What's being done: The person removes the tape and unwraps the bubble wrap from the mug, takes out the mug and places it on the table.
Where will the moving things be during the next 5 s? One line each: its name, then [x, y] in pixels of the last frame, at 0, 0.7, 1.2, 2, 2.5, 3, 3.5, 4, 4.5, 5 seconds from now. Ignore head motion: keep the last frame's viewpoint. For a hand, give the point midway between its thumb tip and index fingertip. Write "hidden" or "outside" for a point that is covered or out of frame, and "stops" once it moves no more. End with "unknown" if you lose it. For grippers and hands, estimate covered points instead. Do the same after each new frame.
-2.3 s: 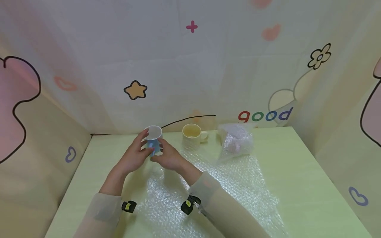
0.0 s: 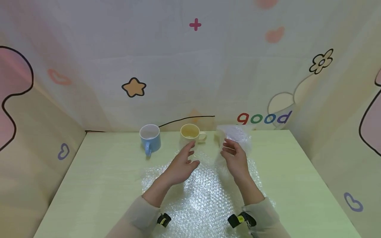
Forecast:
left hand: [198, 148] [209, 147] [217, 145] [219, 141] [223, 139] [226, 140] [227, 140] [228, 140] [231, 136] [232, 134]
right hand: [223, 143] [238, 141] [243, 140] [245, 144] [245, 143] [243, 143] [242, 144] [241, 144] [242, 142] [244, 140]

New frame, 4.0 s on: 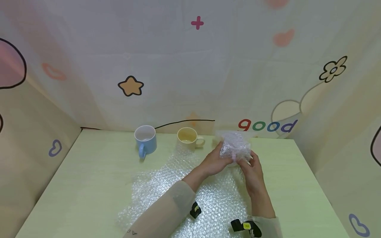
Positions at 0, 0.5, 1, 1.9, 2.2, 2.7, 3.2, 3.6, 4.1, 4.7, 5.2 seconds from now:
pink mug: [235, 148] [238, 145] [240, 142] [234, 148] [231, 155] [226, 166] [220, 173] [216, 177] [209, 183] [198, 190] [193, 195]
clear bubble wrap sheet: [235, 145] [238, 142] [240, 139] [233, 146] [230, 153] [224, 164] [220, 171] [215, 175] [208, 182] [196, 190] [191, 195]
left hand: [227, 146] [231, 143] [231, 141] [225, 149] [222, 155] [215, 166] [211, 172] [206, 176] [199, 183] [190, 192] [185, 196]
right hand: [241, 151] [241, 149] [244, 148] [238, 155] [237, 160] [233, 170] [228, 176] [224, 179] [218, 186] [208, 195] [203, 199]

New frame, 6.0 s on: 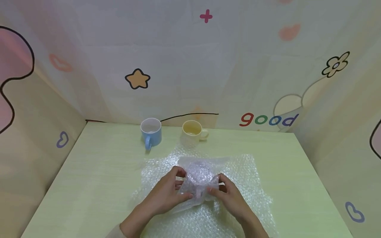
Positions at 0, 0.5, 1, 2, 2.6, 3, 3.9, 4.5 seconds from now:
left hand: [192, 180] [191, 182] [191, 178] [202, 177] stops
right hand: [209, 182] [212, 185] [217, 177] [206, 179] stops

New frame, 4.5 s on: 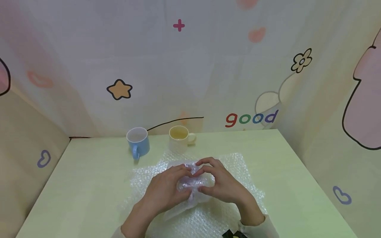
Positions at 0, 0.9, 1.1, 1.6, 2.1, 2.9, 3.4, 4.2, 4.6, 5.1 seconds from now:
left hand: [194, 179] [194, 179] [195, 180] [193, 180] [193, 179] [194, 175] [194, 174] stops
right hand: [198, 180] [197, 179] [196, 180] [199, 178] [199, 177] [198, 176] [198, 175] [198, 173] stops

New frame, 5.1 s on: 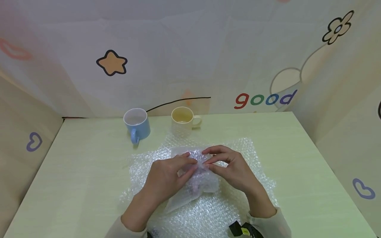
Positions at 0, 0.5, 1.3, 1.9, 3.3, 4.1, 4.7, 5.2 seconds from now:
clear bubble wrap sheet: [198, 176] [197, 176] [196, 176] [196, 177] [199, 188] stops
left hand: [198, 163] [194, 160] [191, 153] [190, 152] [187, 149] [187, 150] [190, 154] [192, 158]
right hand: [206, 163] [205, 161] [205, 154] [206, 153] [211, 150] [213, 149] stops

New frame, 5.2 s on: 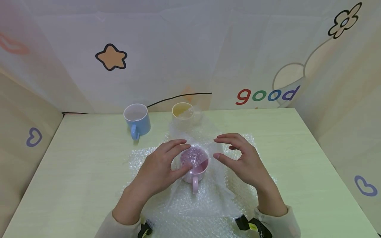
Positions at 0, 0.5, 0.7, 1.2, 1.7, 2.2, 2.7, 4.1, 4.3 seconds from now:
left hand: [193, 154] [194, 159] [193, 159] [189, 155] [179, 155] [170, 155] [164, 152] [158, 149] [156, 154]
right hand: [215, 146] [213, 151] [213, 152] [213, 153] [218, 153] [223, 153] [229, 154] [243, 150] [244, 153]

